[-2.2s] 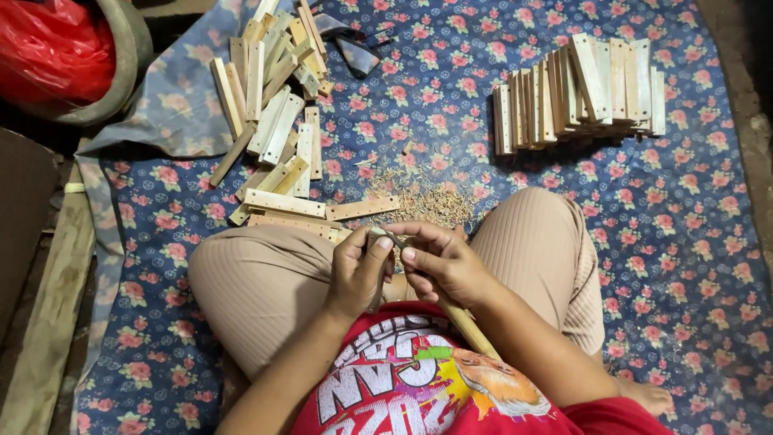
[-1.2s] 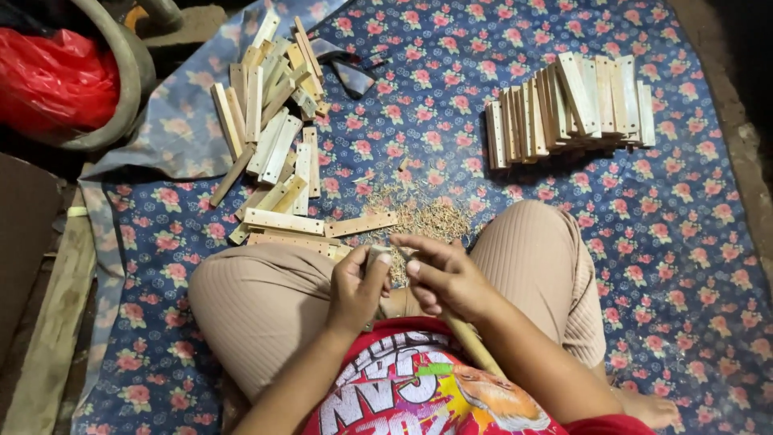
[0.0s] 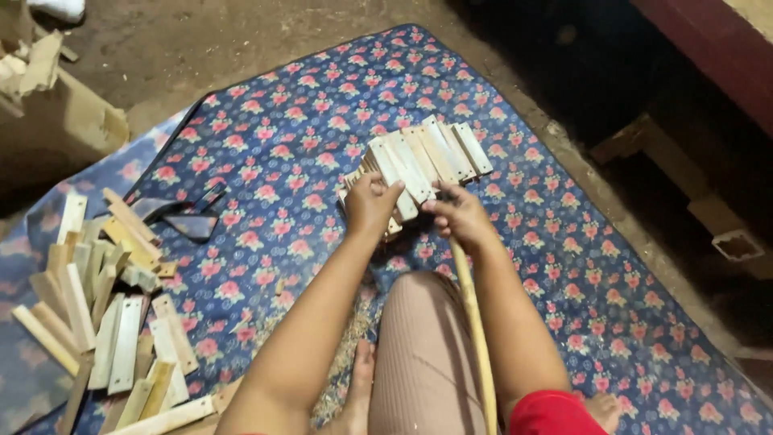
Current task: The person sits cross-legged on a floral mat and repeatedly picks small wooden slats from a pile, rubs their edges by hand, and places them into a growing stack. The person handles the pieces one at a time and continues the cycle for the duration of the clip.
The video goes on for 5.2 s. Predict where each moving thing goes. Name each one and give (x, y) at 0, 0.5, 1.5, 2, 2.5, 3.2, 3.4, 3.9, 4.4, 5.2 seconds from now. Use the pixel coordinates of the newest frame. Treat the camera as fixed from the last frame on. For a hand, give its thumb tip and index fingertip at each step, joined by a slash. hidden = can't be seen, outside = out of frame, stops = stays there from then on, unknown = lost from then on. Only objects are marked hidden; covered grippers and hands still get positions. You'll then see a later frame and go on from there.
knife with long wooden handle: (471, 308) (472, 282) outside outside outside outside outside outside outside outside
whitish wooden slat: (395, 193) (375, 174) hidden hidden hidden hidden hidden hidden hidden hidden
tan wooden slat with holes: (175, 332) (175, 332) (228, 319) outside outside outside outside outside outside outside
cream wooden slat: (169, 362) (169, 362) (184, 380) outside stops
left hand: (403, 187)/(382, 180) (405, 202)/(384, 207) (239, 329)/(231, 309) outside outside outside outside outside outside outside
right hand: (429, 202)/(433, 182) (437, 186)/(450, 164) (312, 394)/(301, 371) outside outside outside outside outside outside outside

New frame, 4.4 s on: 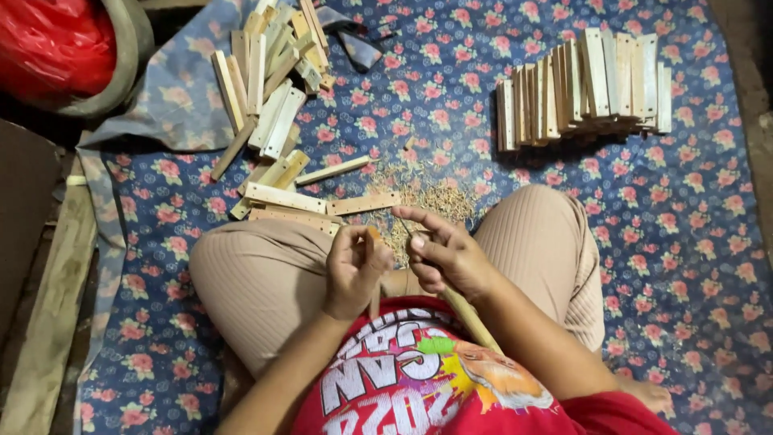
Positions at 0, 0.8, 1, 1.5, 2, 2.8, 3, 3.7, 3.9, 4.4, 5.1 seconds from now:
knife with long wooden handle: (459, 307) (467, 303) (458, 311) (473, 299) (501, 278) (458, 298) (462, 296) (450, 299) (449, 300) (466, 290) (446, 304)
tan wooden slat with holes: (373, 272) (383, 267) (380, 264) (369, 272) (401, 243) (382, 237) (380, 242) (365, 246) (363, 251) (365, 252) (374, 257)
left hand: (387, 250)/(375, 235) (374, 237)/(385, 227) (366, 234)/(387, 237) (329, 228)/(361, 259) (371, 266)/(396, 232) (387, 232)/(395, 218) (386, 228)/(387, 205) (373, 221)/(377, 214) (372, 221)/(372, 222) (379, 232)/(378, 230) (370, 226)/(376, 213)
right hand: (415, 240)/(400, 211) (426, 234)/(410, 207) (410, 249)/(394, 217) (433, 226)/(419, 206) (441, 204)/(438, 176) (400, 231)/(390, 195) (404, 223)/(391, 196) (400, 233)/(386, 202) (396, 237)/(380, 208) (416, 212)/(402, 193) (390, 243)/(376, 203)

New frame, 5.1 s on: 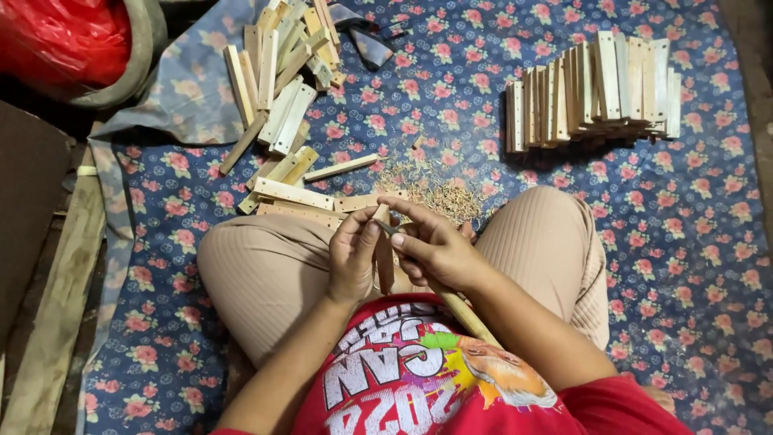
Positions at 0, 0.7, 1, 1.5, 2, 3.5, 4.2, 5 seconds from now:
knife with long wooden handle: (452, 301) (480, 295) (460, 302) (467, 296) (457, 299) (454, 305) (461, 302) (565, 265)
tan wooden slat with holes: (384, 249) (389, 250) (385, 243) (378, 250) (378, 247) (379, 250) (374, 261) (547, 119)
left hand: (378, 220)/(384, 207) (389, 231)/(389, 211) (386, 227)/(384, 208) (363, 211)/(389, 206) (390, 218)/(395, 230) (381, 231)/(379, 234) (376, 257)/(379, 242) (545, 139)/(535, 131)
right hand: (397, 238)/(384, 198) (432, 212)/(416, 185) (408, 232)/(392, 199) (420, 219)/(405, 191) (408, 233)/(393, 205) (402, 241)/(388, 222) (402, 236)/(387, 209) (559, 164)/(572, 144)

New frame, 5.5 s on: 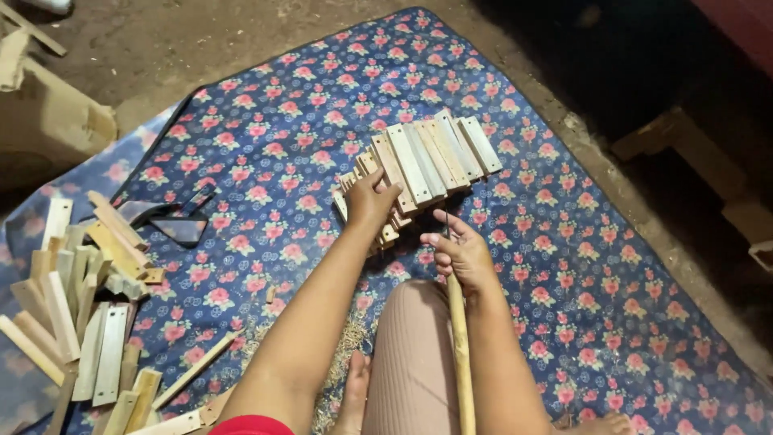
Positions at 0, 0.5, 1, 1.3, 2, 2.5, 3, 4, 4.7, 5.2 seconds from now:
knife with long wooden handle: (460, 332) (455, 379) outside outside outside outside outside outside outside outside
pinkish wooden slat with holes: (221, 407) (221, 407) (269, 390) (191, 393) outside outside outside outside outside outside
left hand: (399, 189)/(380, 172) (278, 315)/(268, 289) (260, 396)/(256, 371) (218, 397)/(194, 379) outside outside outside outside outside outside
right hand: (434, 238)/(440, 213) (411, 274)/(408, 245) (303, 426)/(291, 388) (323, 414)/(310, 388) outside outside outside outside outside/(256, 434) outside

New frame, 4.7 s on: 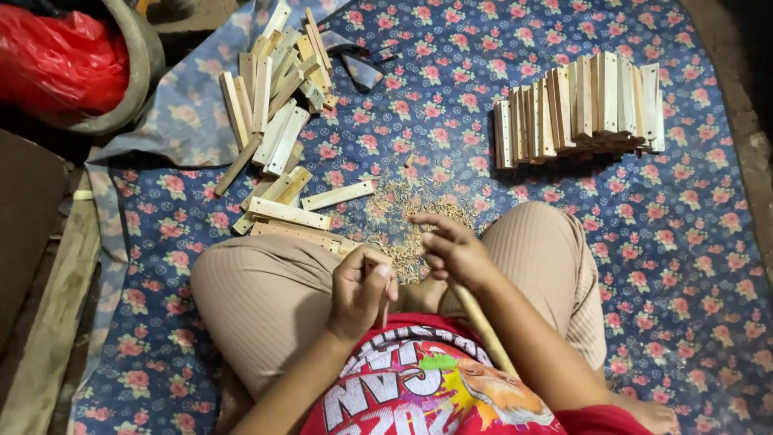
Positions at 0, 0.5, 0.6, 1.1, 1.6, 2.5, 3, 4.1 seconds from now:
knife with long wooden handle: (475, 317) (459, 329) (455, 334) (476, 326) (460, 325) (460, 320) (454, 321) (484, 305)
pinkish wooden slat with holes: (382, 294) (383, 270) (387, 271) (391, 283) (387, 267) (376, 269) (376, 272) (396, 275)
left hand: (386, 263)/(390, 271) (381, 253)/(387, 232) (380, 255)/(386, 235) (388, 259)/(396, 242) (388, 251)/(390, 233) (363, 235)/(387, 240) (382, 246)/(396, 243) (413, 253)/(424, 251)
right hand: (427, 237)/(415, 219) (404, 263)/(395, 220) (398, 267)/(391, 225) (423, 239)/(407, 219) (407, 256)/(396, 225) (414, 249)/(400, 221) (406, 260)/(389, 238) (417, 223)/(415, 188)

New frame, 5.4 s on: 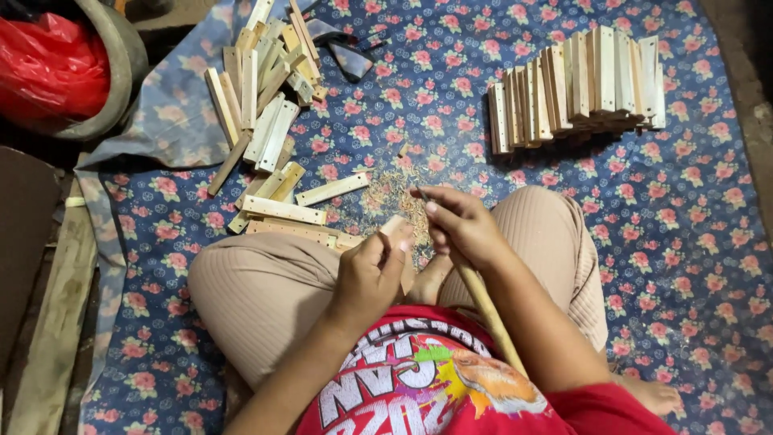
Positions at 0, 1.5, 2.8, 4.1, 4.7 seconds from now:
knife with long wooden handle: (478, 294) (456, 318) (456, 314) (523, 281) (591, 221)
pinkish wooden slat with holes: (394, 251) (385, 255) (378, 268) (452, 191) (565, 97)
left hand: (407, 240)/(401, 249) (376, 239)/(388, 223) (369, 231)/(389, 237) (458, 199)/(439, 181) (574, 103)/(555, 80)
right hand: (431, 208)/(420, 191) (396, 251)/(388, 211) (404, 246)/(388, 224) (499, 187)/(492, 174) (609, 129)/(602, 122)

